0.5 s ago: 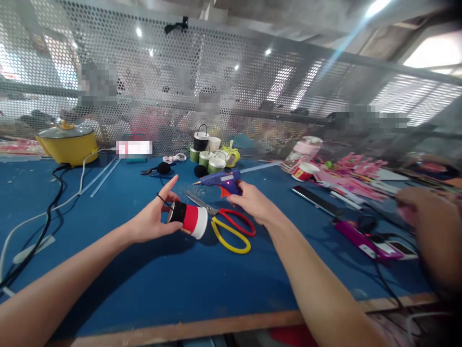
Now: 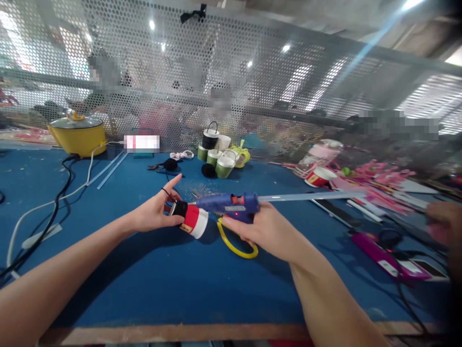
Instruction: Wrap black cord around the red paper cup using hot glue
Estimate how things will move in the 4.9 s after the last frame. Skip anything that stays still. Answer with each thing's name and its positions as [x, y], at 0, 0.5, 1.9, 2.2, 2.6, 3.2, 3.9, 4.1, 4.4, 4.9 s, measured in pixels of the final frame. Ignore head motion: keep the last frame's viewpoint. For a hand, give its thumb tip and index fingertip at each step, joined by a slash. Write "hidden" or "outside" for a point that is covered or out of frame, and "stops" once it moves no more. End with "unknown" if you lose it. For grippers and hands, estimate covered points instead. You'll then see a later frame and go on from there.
blue hot glue gun: [231, 205] [226, 212] [227, 215] [226, 216] [225, 219] [229, 213] [231, 207] [228, 209] [225, 220] [225, 220]
right hand: [223, 216]/[233, 228] [222, 223]/[223, 232] [223, 225]/[225, 235] [222, 227]/[226, 238] [222, 228]/[225, 237] [225, 223]/[224, 230] [225, 215]/[227, 227] [225, 218]/[227, 229] [223, 228]/[220, 231] [224, 227]/[220, 229]

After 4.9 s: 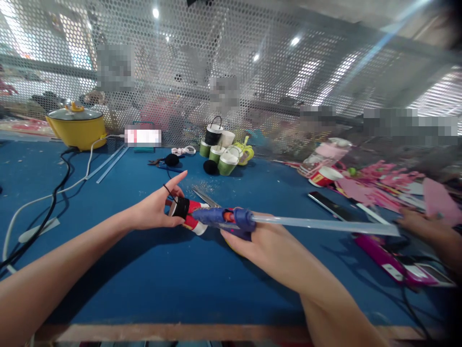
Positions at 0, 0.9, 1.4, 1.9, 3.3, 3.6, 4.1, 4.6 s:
red and white paper cup: [190, 216] [194, 220] [194, 220] [191, 220] [193, 219] [193, 222] [193, 234] [197, 229]
blue hot glue gun: [227, 219] [233, 204] [232, 204] [229, 216] [234, 182] [226, 185] [234, 193] [234, 193]
black cord: [167, 191] [171, 196] [171, 196] [170, 193] [170, 194] [170, 195] [172, 196] [188, 190]
left hand: [183, 219]/[187, 171] [182, 225]/[194, 176] [182, 226]/[194, 177] [184, 224]/[188, 172] [183, 223]/[189, 170] [183, 225]/[188, 173] [187, 231]/[191, 176] [187, 232]/[195, 181]
right hand: [226, 227]/[222, 228] [228, 215]/[234, 228] [228, 215]/[243, 231] [226, 227]/[237, 239] [230, 190]/[233, 194] [227, 186]/[233, 199] [178, 213]/[178, 217] [196, 199]/[202, 206]

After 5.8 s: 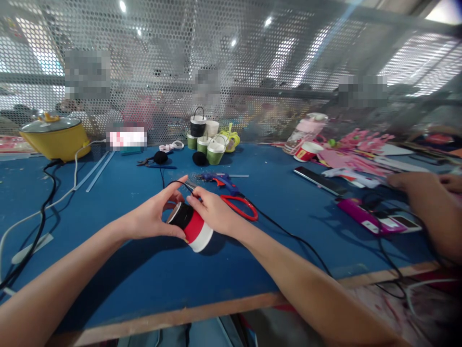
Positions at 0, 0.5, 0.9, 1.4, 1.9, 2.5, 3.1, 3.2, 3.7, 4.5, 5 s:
red and white paper cup: [192, 227] [194, 221] [192, 222] [193, 219] [195, 222] [194, 225] [199, 232] [200, 232] [196, 220] [179, 208] [179, 207]
blue hot glue gun: [220, 180] [220, 180] [220, 180] [220, 180] [220, 180] [220, 180] [218, 180] [218, 180] [217, 179] [207, 184] [212, 201]
black cord: [183, 184] [185, 185] [183, 184] [185, 183] [187, 184] [181, 184] [163, 188] [164, 200] [165, 202] [148, 197] [147, 198]
left hand: [187, 235]/[189, 177] [190, 233]/[194, 188] [190, 224]/[185, 181] [188, 222]/[185, 179] [190, 229]/[189, 182] [190, 220]/[184, 182] [193, 234]/[199, 197] [194, 233]/[198, 192] [189, 224]/[186, 175] [172, 211]/[165, 170] [172, 210]/[163, 170]
right hand: [188, 196]/[195, 204] [191, 194]/[195, 202] [190, 199]/[194, 205] [192, 194]/[198, 202] [190, 198]/[197, 205] [186, 200]/[193, 206] [121, 143]/[130, 149] [122, 155]/[129, 161] [215, 177]/[216, 172] [205, 198]/[211, 204] [210, 210]/[209, 210]

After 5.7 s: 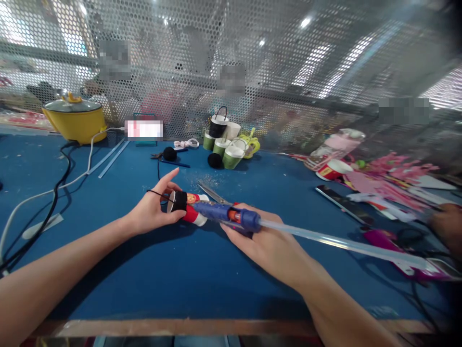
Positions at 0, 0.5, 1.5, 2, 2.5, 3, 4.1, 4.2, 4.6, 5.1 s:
red and white paper cup: [188, 209] [191, 211] [193, 216] [195, 217] [192, 216] [191, 215] [194, 215] [193, 214] [194, 215] [193, 232]
blue hot glue gun: [230, 215] [235, 213] [238, 211] [238, 207] [237, 215] [234, 222] [235, 190] [236, 179] [221, 178] [229, 184]
black cord: [157, 194] [158, 199] [159, 207] [160, 209] [160, 201] [159, 197] [159, 202] [158, 200] [160, 198] [162, 202]
left hand: [183, 211]/[180, 169] [184, 218]/[186, 173] [182, 223]/[193, 180] [181, 225]/[196, 182] [183, 222]/[186, 174] [185, 220]/[183, 174] [184, 224]/[187, 175] [184, 222]/[184, 174] [185, 221]/[183, 175] [187, 225]/[187, 176]
right hand: [224, 224]/[227, 226] [227, 219]/[228, 225] [231, 221]/[225, 221] [231, 218]/[234, 228] [230, 225]/[224, 222] [228, 230]/[226, 230] [227, 202]/[235, 208] [230, 189]/[236, 195] [225, 176]/[230, 189] [171, 208]/[172, 216]

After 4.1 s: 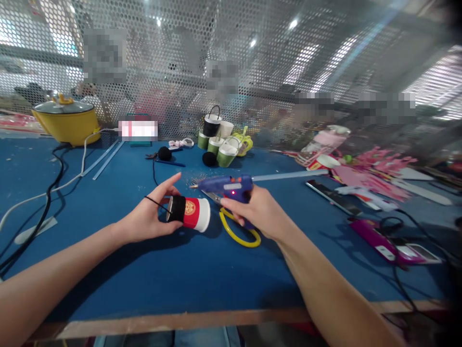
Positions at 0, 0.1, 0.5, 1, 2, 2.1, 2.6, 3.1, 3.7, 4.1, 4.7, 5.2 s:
red and white paper cup: [189, 212] [189, 212] [189, 213] [188, 229] [198, 229] [198, 229] [197, 228] [202, 217] [202, 216] [201, 219] [200, 224] [199, 220]
blue hot glue gun: [228, 187] [229, 176] [216, 176] [224, 182] stops
black cord: [154, 201] [154, 200] [155, 198] [158, 200] [183, 186] [184, 186] [191, 197] [201, 190] [198, 188] [196, 190] [194, 195] [194, 194]
left hand: [180, 221]/[181, 174] [180, 219]/[179, 173] [181, 219]/[178, 174] [183, 223]/[181, 174] [186, 237]/[190, 187] [185, 237]/[191, 189] [184, 237]/[195, 189] [191, 226]/[209, 182] [222, 178]/[230, 137] [187, 201]/[183, 194] [199, 215]/[189, 214] [197, 223]/[190, 202]
right hand: [220, 198]/[229, 204] [224, 186]/[230, 192] [219, 174]/[224, 186] [166, 207]/[167, 214] [190, 198]/[198, 207] [190, 200]/[198, 208] [193, 200]/[200, 210] [201, 191]/[205, 200] [202, 190]/[206, 198] [199, 193]/[205, 201] [196, 197]/[203, 205] [196, 196]/[201, 203]

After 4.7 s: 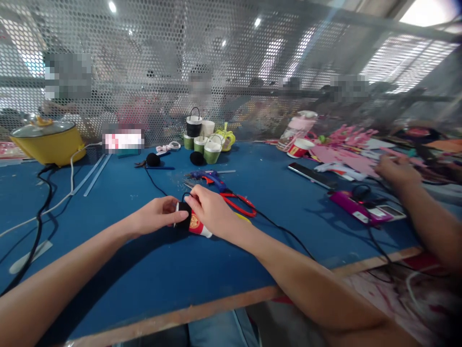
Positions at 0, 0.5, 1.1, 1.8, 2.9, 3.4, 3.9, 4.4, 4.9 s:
red and white paper cup: [194, 221] [193, 217] [193, 221] [196, 221] [176, 198] [166, 180] [184, 207] stops
blue hot glue gun: [212, 177] [212, 177] [212, 177] [212, 177] [214, 178] [228, 166] [221, 190] [217, 193] [217, 196]
black cord: [185, 195] [185, 194] [183, 196] [166, 202] [149, 184] [132, 161] [156, 189] stops
left hand: [191, 213]/[183, 214] [190, 220]/[182, 202] [191, 218]/[181, 207] [191, 226]/[186, 178] [174, 200]/[158, 166] [162, 183]/[146, 142] [180, 208]/[174, 180] stops
right hand: [187, 196]/[194, 203] [187, 196]/[193, 201] [183, 196]/[188, 200] [194, 156]/[194, 167] [210, 193]/[218, 200] [215, 179]/[220, 190] [215, 200]/[219, 207] [214, 205]/[236, 216] [214, 206]/[231, 220]

